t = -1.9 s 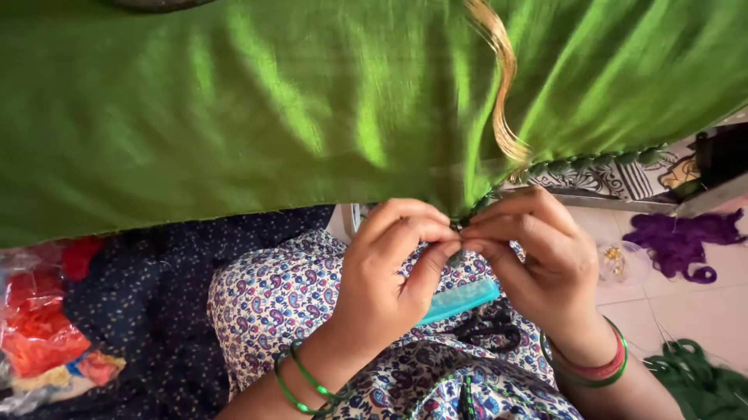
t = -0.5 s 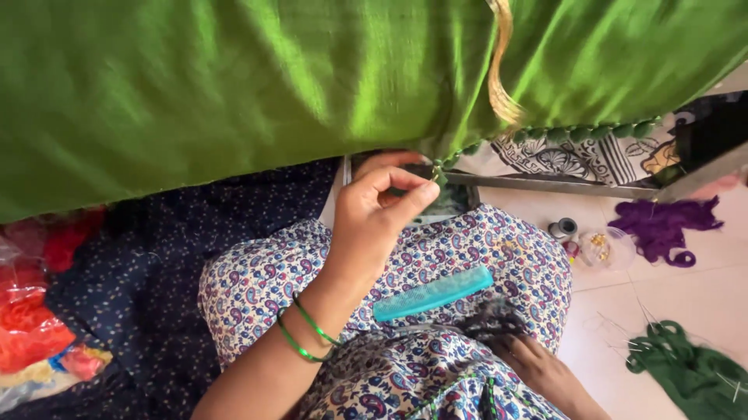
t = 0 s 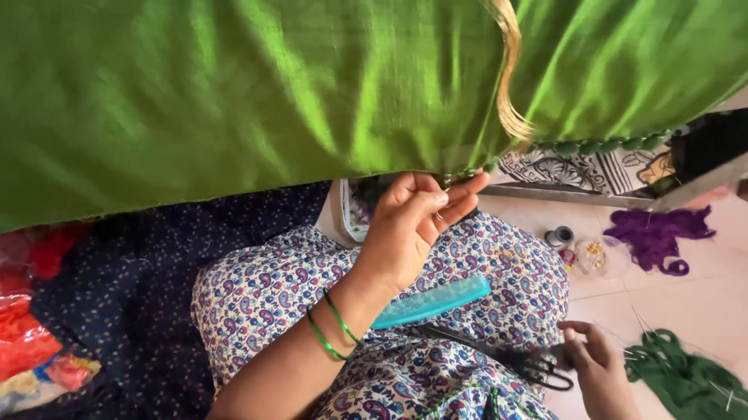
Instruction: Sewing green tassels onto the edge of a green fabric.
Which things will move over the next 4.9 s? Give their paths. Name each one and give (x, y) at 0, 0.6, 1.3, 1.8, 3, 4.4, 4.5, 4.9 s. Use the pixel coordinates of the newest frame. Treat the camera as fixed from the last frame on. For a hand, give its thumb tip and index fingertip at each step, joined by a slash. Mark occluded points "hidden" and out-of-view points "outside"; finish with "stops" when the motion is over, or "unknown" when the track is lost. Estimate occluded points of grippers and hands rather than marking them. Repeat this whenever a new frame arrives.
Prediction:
large metal scissors with black handles: (503, 354) (570, 346) (548, 281) (580, 231) (525, 267) (497, 335) (497, 335) (502, 343)
left hand: (441, 195)/(437, 195) (429, 190)/(427, 188) (415, 190)/(409, 178) (442, 184)/(451, 183) (428, 182)/(437, 163) (407, 161)/(429, 160) (407, 160)/(433, 156) (467, 179)/(477, 179)
right hand: (566, 335)/(561, 324) (605, 403)/(600, 392) (578, 342)/(589, 321) (609, 309)/(636, 266) (556, 313)/(567, 279) (493, 267)/(495, 252) (511, 285)/(507, 273) (537, 386)/(530, 359)

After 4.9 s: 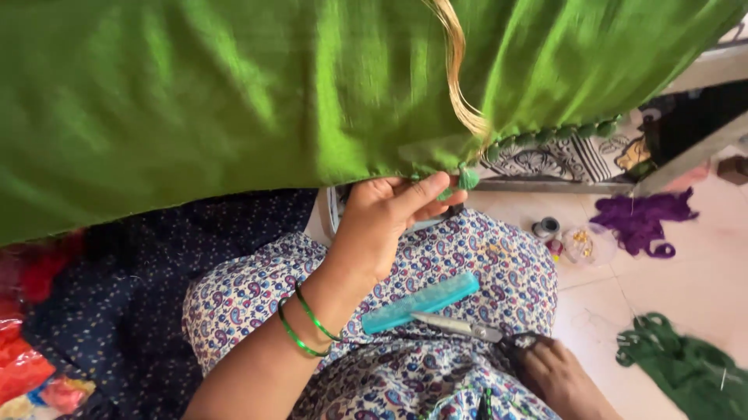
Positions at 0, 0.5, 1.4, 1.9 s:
large metal scissors with black handles: (493, 336) (529, 329) (570, 204) (517, 311)
green fabric with tassels: (327, 96) (313, 88) (308, 95) (320, 106)
left hand: (438, 181)/(450, 179) (439, 176)/(450, 180) (433, 182)/(437, 179) (385, 157)/(391, 142)
right hand: (530, 376)/(522, 349) (559, 374)/(553, 355) (627, 271)/(620, 235) (564, 355)/(556, 324)

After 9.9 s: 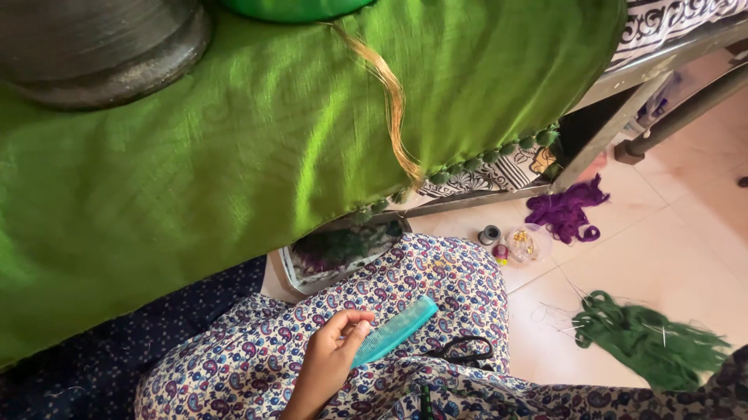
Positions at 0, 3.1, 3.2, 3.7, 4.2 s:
left hand: (365, 326)/(372, 320) (366, 328)/(373, 322) (366, 328)/(372, 322) (367, 330)/(373, 324) (327, 267)/(327, 229)

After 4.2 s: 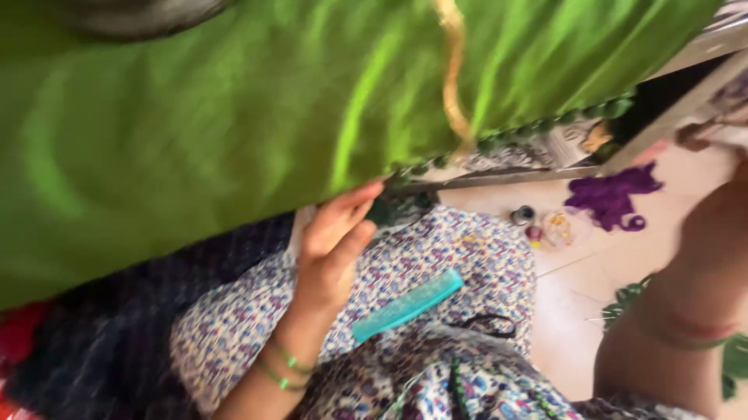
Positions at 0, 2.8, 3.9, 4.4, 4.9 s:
turquoise comb: (408, 306) (408, 306) (408, 306) (526, 207) (541, 196)
green thread bundle with needle: hidden (516, 178) (455, 230) (452, 231) (458, 246)
left hand: (367, 226)/(370, 189) (418, 209)/(427, 178) (384, 225)/(386, 216) (385, 241)/(386, 239) (390, 254)/(392, 263)
right hand: (745, 102)/(722, 124) (550, 107)/(537, 112) (501, 252)/(479, 238) (546, 251)/(555, 244) (549, 224)/(563, 232)

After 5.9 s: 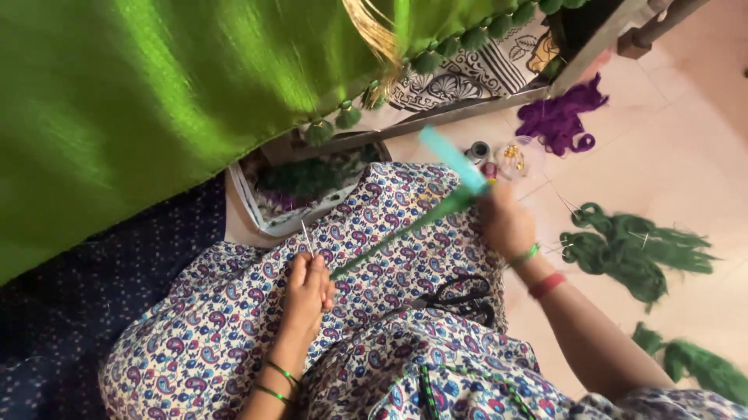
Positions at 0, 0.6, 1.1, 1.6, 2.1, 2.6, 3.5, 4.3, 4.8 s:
turquoise comb: (456, 162) (493, 152) (427, 198) (491, 171) (459, 201) (528, 198) (220, 393) stops
green thread bundle with needle: (403, 233) (410, 231) (406, 236) (407, 234) (402, 238) (400, 236) (461, 226) (390, 220) (372, 228)
green fabric with tassels: (199, 87) (199, 87) (199, 87) (199, 87) (199, 87) (199, 87) (199, 87) (205, 101) (217, 116)
left hand: (322, 258)/(325, 264) (321, 261)/(326, 266) (326, 260)/(335, 262) (322, 259)/(333, 263) (325, 262)/(334, 265) (305, 249)/(320, 248) (383, 279)/(367, 277) (295, 211)/(308, 211) (307, 234)/(306, 215)
right hand: (486, 201)/(491, 193) (504, 189)/(512, 173) (473, 232)/(469, 216) (506, 201)/(512, 196) (501, 243)/(496, 233) (550, 234)/(538, 226) (601, 134)/(553, 101) (367, 183)/(354, 177) (384, 195)/(373, 192)

